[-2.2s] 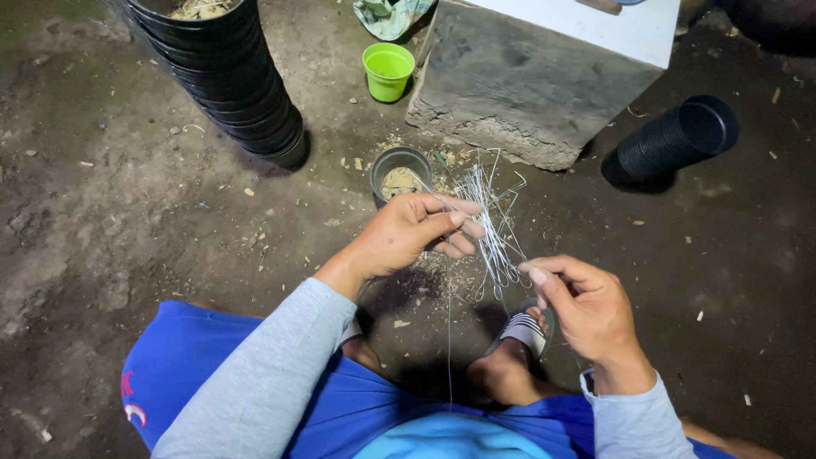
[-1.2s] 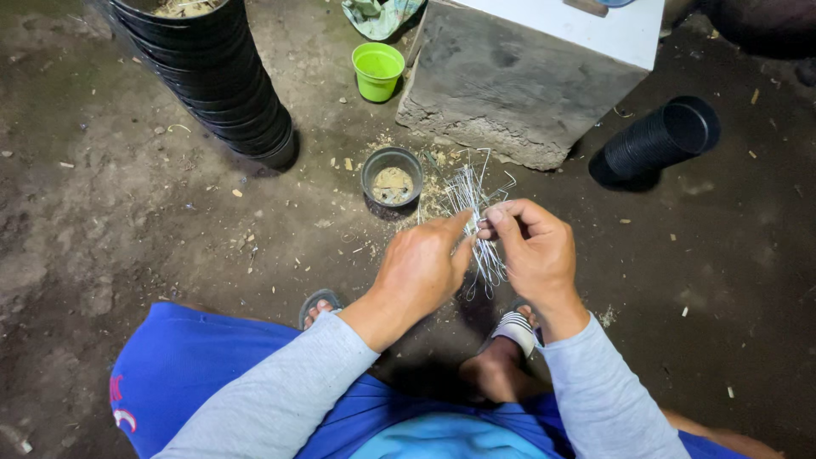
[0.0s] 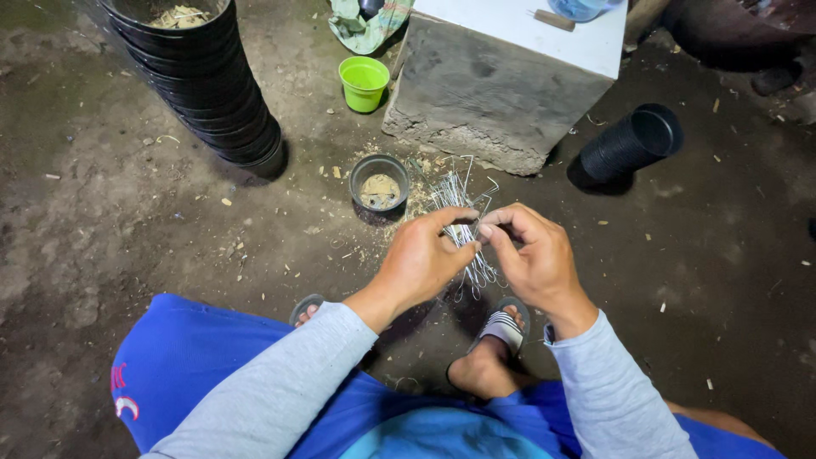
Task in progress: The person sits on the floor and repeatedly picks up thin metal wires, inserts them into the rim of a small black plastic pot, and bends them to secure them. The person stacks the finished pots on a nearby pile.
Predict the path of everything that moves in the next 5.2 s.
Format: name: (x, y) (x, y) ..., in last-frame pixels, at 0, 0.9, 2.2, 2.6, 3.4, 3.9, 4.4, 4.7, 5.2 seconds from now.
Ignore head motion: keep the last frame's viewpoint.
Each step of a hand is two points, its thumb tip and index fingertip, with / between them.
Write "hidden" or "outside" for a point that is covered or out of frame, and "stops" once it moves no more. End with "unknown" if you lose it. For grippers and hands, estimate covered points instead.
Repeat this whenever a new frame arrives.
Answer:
thin metal wire hanger: (478, 229) (463, 233) (456, 241) (452, 227) (479, 213) (532, 256) (541, 265) (545, 269) (535, 273)
left hand: (477, 249)/(475, 217) (472, 207)/(479, 187) (459, 184)/(474, 176) (454, 171)/(470, 164) (456, 181)/(445, 172) (537, 266)/(530, 253) (572, 286)/(552, 267) (554, 285)/(541, 277) (532, 286)/(529, 275)
right hand: (486, 229)/(485, 225) (486, 307)/(478, 286) (449, 339)/(445, 338) (446, 341)/(443, 347) (509, 257)/(500, 260) (543, 252)/(538, 249) (575, 261)/(568, 248) (553, 270)/(559, 250) (537, 272)/(539, 262)

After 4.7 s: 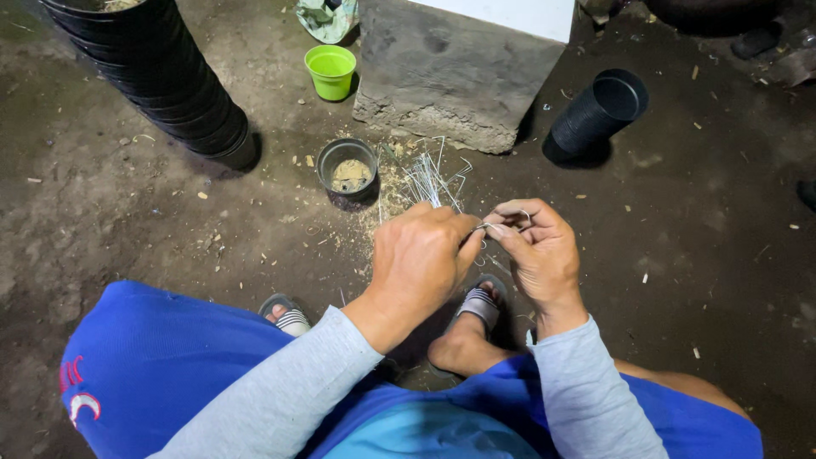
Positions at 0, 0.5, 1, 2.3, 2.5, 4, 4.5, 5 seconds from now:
thin metal wire hanger: (481, 227) (473, 232) (377, 212) (506, 144) (486, 139) (469, 100) (463, 106) (424, 108)
small black pot with wood shavings: (348, 168) (348, 168) (348, 168) (331, 154) (332, 152) (411, 224) (407, 229) (394, 214)
left hand: (480, 238)/(469, 232) (465, 243)/(466, 234) (380, 155)/(379, 160) (362, 194)/(353, 183) (371, 186)/(363, 177) (412, 206)/(426, 201) (415, 216)/(423, 211) (423, 216)/(424, 210)
right hand: (496, 231)/(500, 211) (478, 232)/(478, 223) (399, 299)/(405, 283) (450, 245)/(443, 238) (447, 248)/(442, 239) (441, 211)/(446, 202) (435, 216)/(441, 207) (428, 222)/(433, 217)

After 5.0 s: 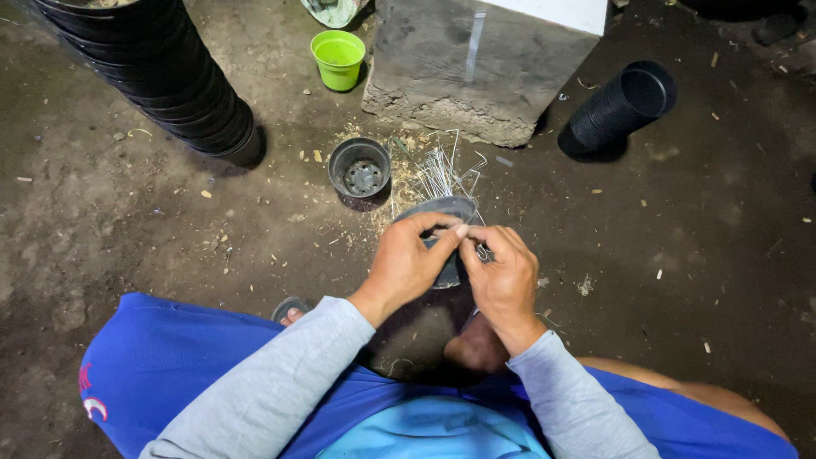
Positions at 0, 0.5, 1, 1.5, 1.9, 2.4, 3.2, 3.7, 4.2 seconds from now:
thin metal wire hanger: (462, 115) (457, 126) (521, 170) (509, 138) (514, 136) (481, 134) (512, 177) (510, 165) (499, 145)
small black pot with wood shavings: (440, 240) (447, 272) (446, 237) (444, 246) (451, 277) (444, 279) (437, 291) (434, 290) (437, 278)
left hand: (459, 232)/(458, 224) (450, 242)/(452, 237) (454, 259)/(448, 249) (457, 253)/(451, 244) (463, 261)/(459, 242) (452, 246)/(454, 243) (458, 254)/(457, 250) (459, 249)/(455, 246) (451, 237)/(448, 237)
right hand: (463, 237)/(469, 232) (459, 248)/(462, 239) (464, 261)/(470, 252) (466, 264)/(468, 247) (471, 254)/(470, 252) (465, 259)/(465, 258) (453, 263)/(458, 263) (451, 281)/(453, 276) (478, 243)/(488, 241)

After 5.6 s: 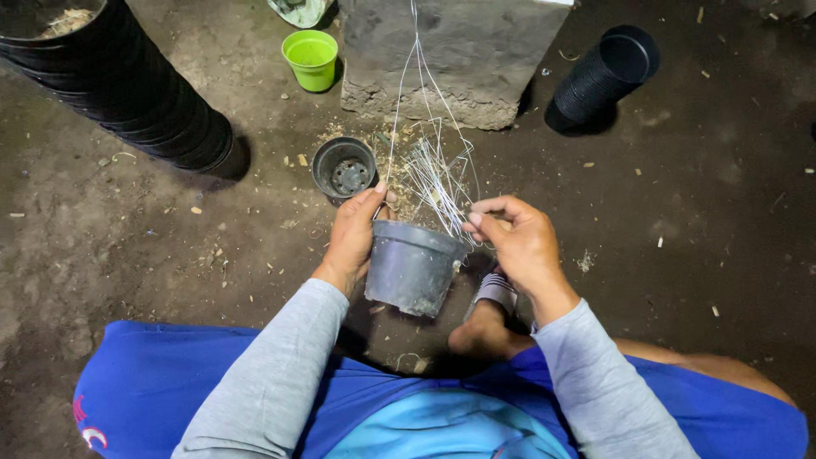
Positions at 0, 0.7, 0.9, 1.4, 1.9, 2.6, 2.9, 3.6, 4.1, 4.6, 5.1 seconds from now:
thin metal wire hanger: (427, 102) (426, 106) (421, 118) (373, 141) (363, 154) (368, 148) (366, 148) (367, 143) (392, 124) (399, 121) (405, 119)
small black pot with wood shavings: (413, 265) (430, 261) (440, 264) (440, 274) (439, 275) (441, 274) (441, 273) (437, 277) (432, 248) (429, 250) (434, 271)
left hand: (381, 187)/(393, 201) (385, 194)/(381, 188) (435, 242)/(431, 220) (440, 248)/(444, 224) (435, 239)/(442, 216) (437, 238)/(442, 211) (437, 239)/(442, 210) (440, 246)/(451, 218) (440, 259)/(440, 251) (438, 260)/(440, 260) (442, 258)/(440, 245)
right hand: (475, 216)/(472, 209) (473, 217)/(471, 214) (469, 220)/(468, 217) (461, 227)/(459, 219) (461, 233)/(456, 225) (461, 236)/(456, 228) (459, 237)/(454, 229) (452, 257)/(454, 244) (453, 259)/(456, 253) (448, 262)/(452, 256) (450, 267)/(451, 254)

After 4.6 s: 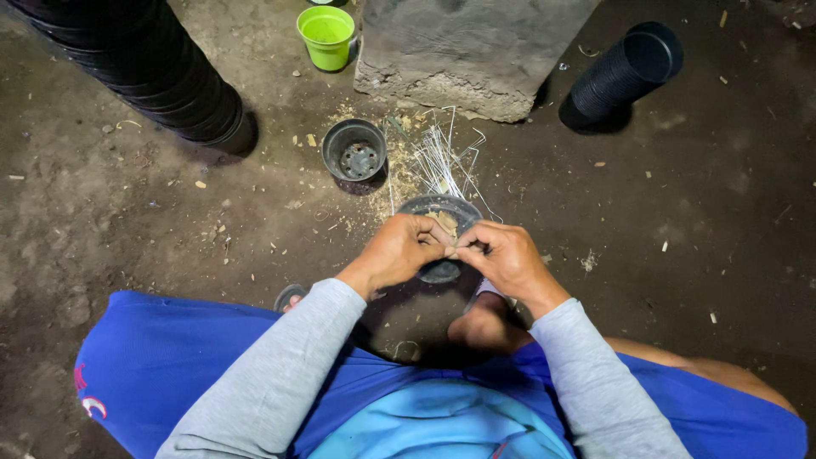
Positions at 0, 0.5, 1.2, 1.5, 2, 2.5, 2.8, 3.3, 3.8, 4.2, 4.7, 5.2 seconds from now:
thin metal wire hanger: (419, 105) (425, 102) (402, 110) (386, 123) (413, 130) (394, 118) (401, 112) (381, 153) (389, 166) (336, 139) (163, 30) outside
small black pot with wood shavings: (440, 238) (443, 260) (438, 262) (433, 265) (429, 278) (431, 271) (427, 268) (395, 233) (382, 238) (324, 257) (174, 57) outside
left hand: (448, 249)/(450, 249) (453, 247)/(451, 234) (452, 231)/(454, 230) (446, 227)/(443, 228) (451, 244)/(450, 242) (450, 233)/(445, 233) (449, 224)/(437, 225) (361, 145)/(376, 135) (393, 166)/(386, 167) (375, 158)/(373, 161) outside outside
right hand: (459, 251)/(463, 245) (460, 257)/(461, 244) (461, 242)/(457, 241) (459, 243)/(456, 245) (448, 253)/(456, 249) (452, 258)/(449, 256) (450, 259)/(451, 258) (422, 270)/(424, 261) (406, 281)/(403, 265) (392, 278)/(378, 247) (290, 118)/(267, 102) outside

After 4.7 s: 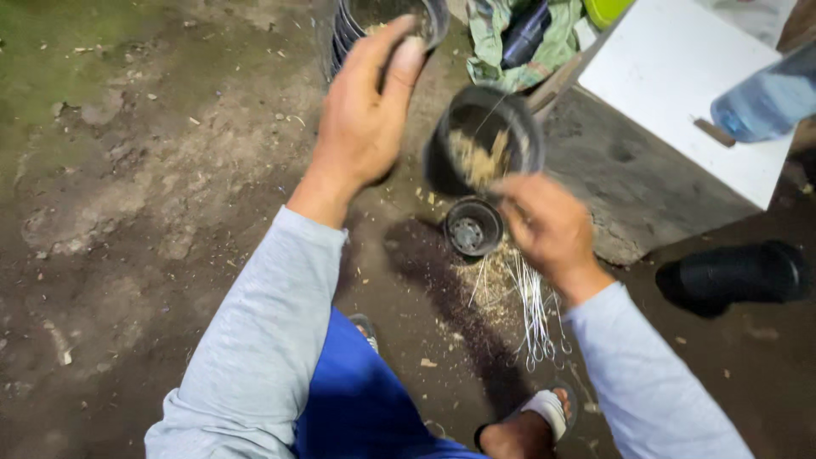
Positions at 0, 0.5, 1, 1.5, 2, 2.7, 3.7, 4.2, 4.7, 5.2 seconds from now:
thin metal wire hanger: (482, 121) outside hidden hidden hidden hidden outside stops
small black pot with wood shavings: (483, 143) outside (392, 18) hidden hidden hidden (391, 13) stops
thin metal wire hanger: hidden hidden hidden hidden (564, 299) (598, 280) (577, 298) (577, 311) (571, 327) (571, 344)
left hand: (408, 54)/(400, 18) (376, 51)/(352, 4) (374, 60)/(365, 9) (366, 76)/(351, 59) (413, 122)/(398, 100) (509, 142)/(520, 87) (597, 279)/(598, 283) (606, 285)/(602, 290) (612, 291)/(599, 298) (613, 288)/(600, 300)
right hand: (503, 205)/(498, 188) (428, 22)/(427, 10) (406, 50)/(415, 42) (534, 235)/(539, 236) (559, 311)/(561, 301) (609, 310)/(608, 307) (682, 245)/(681, 231) (625, 272)/(607, 275) (623, 282)/(614, 288) (643, 285)/(629, 290)

